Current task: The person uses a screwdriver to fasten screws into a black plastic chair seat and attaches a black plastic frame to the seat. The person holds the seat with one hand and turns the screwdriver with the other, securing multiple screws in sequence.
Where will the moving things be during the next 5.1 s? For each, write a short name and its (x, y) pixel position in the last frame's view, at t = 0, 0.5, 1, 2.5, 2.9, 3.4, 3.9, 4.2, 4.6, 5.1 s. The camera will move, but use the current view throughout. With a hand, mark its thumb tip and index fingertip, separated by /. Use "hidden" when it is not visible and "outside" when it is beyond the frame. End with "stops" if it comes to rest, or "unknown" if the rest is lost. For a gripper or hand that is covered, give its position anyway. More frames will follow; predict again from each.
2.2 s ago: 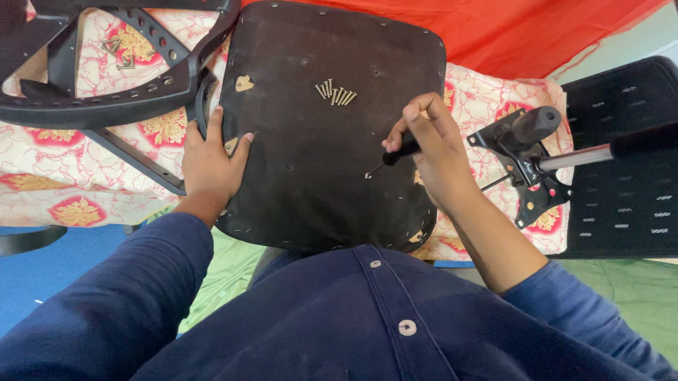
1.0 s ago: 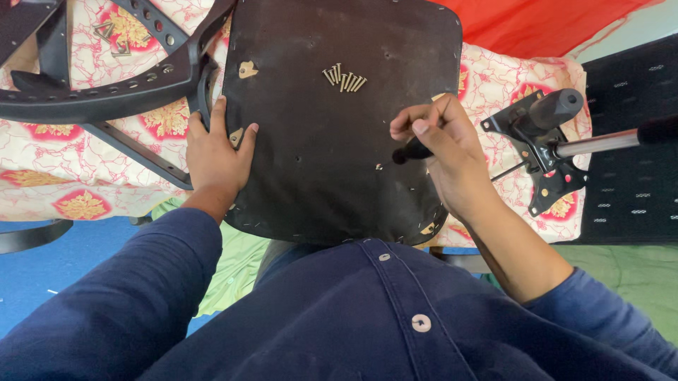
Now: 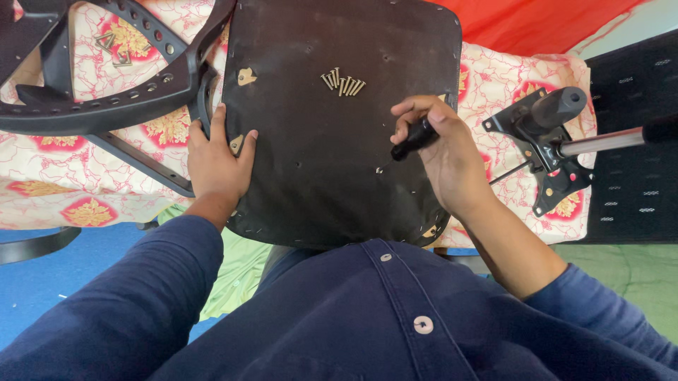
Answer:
right hand: (436, 115)/(404, 113) (420, 113)/(419, 121) (424, 114)/(422, 116) (422, 108)/(416, 115) (439, 98)/(412, 108) (422, 112)/(430, 113) (428, 105)/(410, 115) (424, 104)/(424, 113) (427, 106)/(408, 112) (435, 105)/(406, 108)

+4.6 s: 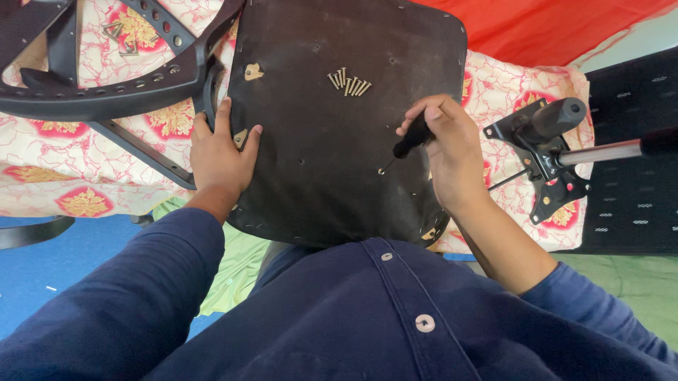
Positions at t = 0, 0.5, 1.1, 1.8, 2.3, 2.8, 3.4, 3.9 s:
right hand: (434, 107)/(415, 112) (442, 106)/(413, 108) (421, 111)/(419, 114) (435, 112)/(420, 115) (420, 117)/(427, 121) (417, 123)/(421, 124) (423, 120)/(420, 124) (444, 110)/(413, 109)

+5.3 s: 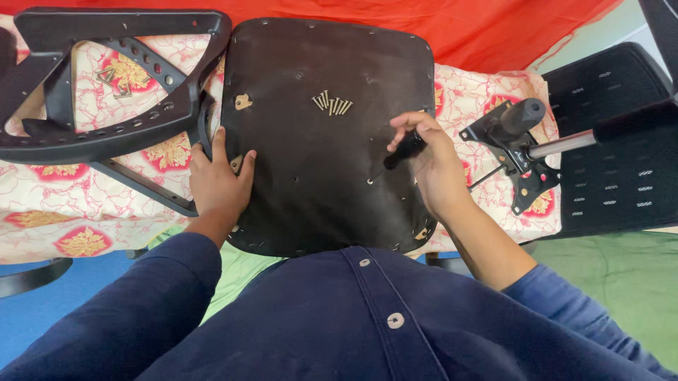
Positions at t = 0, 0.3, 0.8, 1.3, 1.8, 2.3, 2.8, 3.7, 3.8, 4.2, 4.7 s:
black-handled screwdriver: (400, 153) (400, 161) (404, 153) (403, 152) (405, 157) (402, 157) (400, 151) (414, 159) (415, 158) (408, 152) (406, 151)
right hand: (421, 125)/(397, 126) (409, 134)/(414, 139) (426, 126)/(415, 131) (429, 120)/(408, 120) (425, 116)/(423, 122) (415, 120)/(418, 127) (417, 120)/(405, 121) (434, 123)/(434, 132) (440, 119)/(437, 127) (428, 120)/(425, 128) (437, 117)/(413, 118)

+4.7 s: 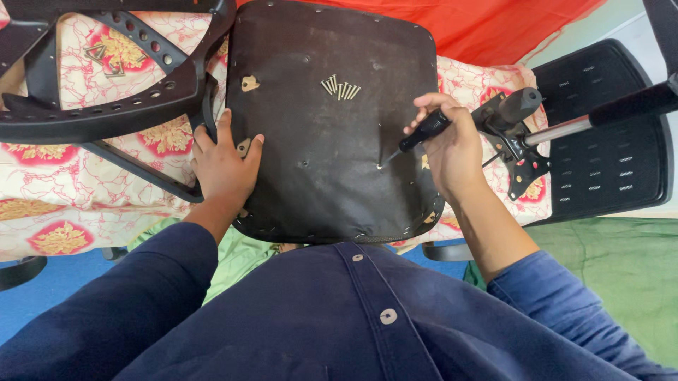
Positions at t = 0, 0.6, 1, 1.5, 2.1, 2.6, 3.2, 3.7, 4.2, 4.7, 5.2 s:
black-handled screwdriver: (414, 139) (413, 147) (414, 137) (418, 144) (415, 145) (415, 146) (410, 153) (411, 152) (413, 152) (412, 143) (414, 144)
right hand: (449, 103)/(423, 104) (434, 100)/(433, 112) (444, 102)/(425, 108) (447, 99)/(437, 112) (430, 111)/(435, 122) (440, 105)/(420, 128) (420, 166)/(412, 141) (420, 165)/(426, 136) (414, 147)/(438, 132) (417, 148)/(439, 128) (432, 153)/(431, 124)

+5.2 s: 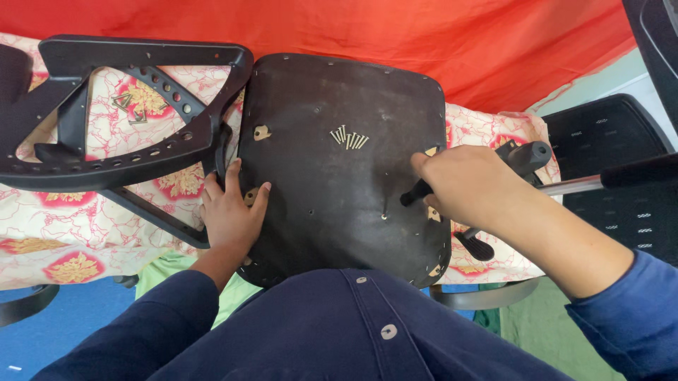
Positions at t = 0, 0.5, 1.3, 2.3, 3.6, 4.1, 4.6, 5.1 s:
black-handled screwdriver: (415, 194) (416, 198) (414, 199) (410, 200) (412, 204) (410, 208) (416, 212) (429, 242)
silver screw: (383, 216) (380, 216) (378, 218) (380, 221) (377, 222) (378, 222) (379, 221) (396, 204)
left hand: (267, 187)/(235, 160) (265, 187)/(233, 160) (265, 187)/(233, 160) (267, 187)/(236, 160) (270, 188)/(238, 161) (268, 188)/(237, 161) (268, 188)/(236, 164) (331, 160)/(325, 139)
right hand: (433, 202)/(430, 175) (425, 209)/(434, 172) (431, 212)/(436, 183) (417, 208)/(426, 186) (427, 216)/(428, 186) (409, 212)/(426, 197) (413, 212)/(438, 209) (427, 243)/(450, 245)

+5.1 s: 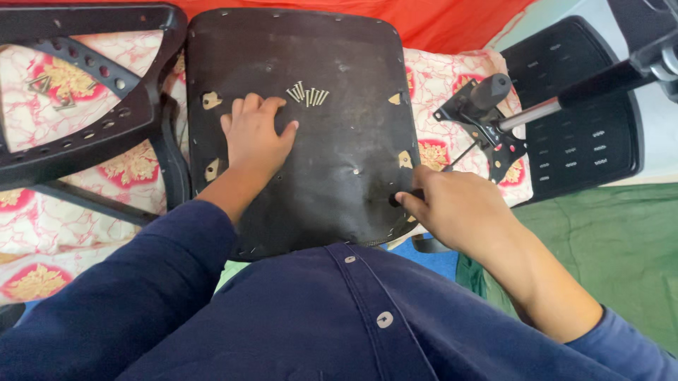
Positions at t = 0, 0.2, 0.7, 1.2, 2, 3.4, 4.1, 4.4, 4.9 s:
black-handled screwdriver: (403, 198) (409, 200) (407, 195) (388, 189) (376, 196) (274, 179) (264, 146) (256, 156) (255, 151)
silver screw: (307, 97) (307, 97) (304, 98) (261, 169) (253, 177) (264, 182) stops
left hand: (291, 127)/(281, 105) (316, 103)/(312, 77) (305, 105)/(298, 98) (262, 165)/(254, 162) (259, 182)/(250, 177) (259, 189)/(262, 178) (278, 189)/(273, 177) stops
right hand: (400, 200)/(425, 198) (405, 203)/(432, 199) (401, 199)/(429, 194) (387, 193)/(407, 181) (374, 202)/(391, 185) (262, 187)/(291, 174) (254, 151)/(269, 143) (225, 125)/(224, 149) (242, 124)/(249, 127)

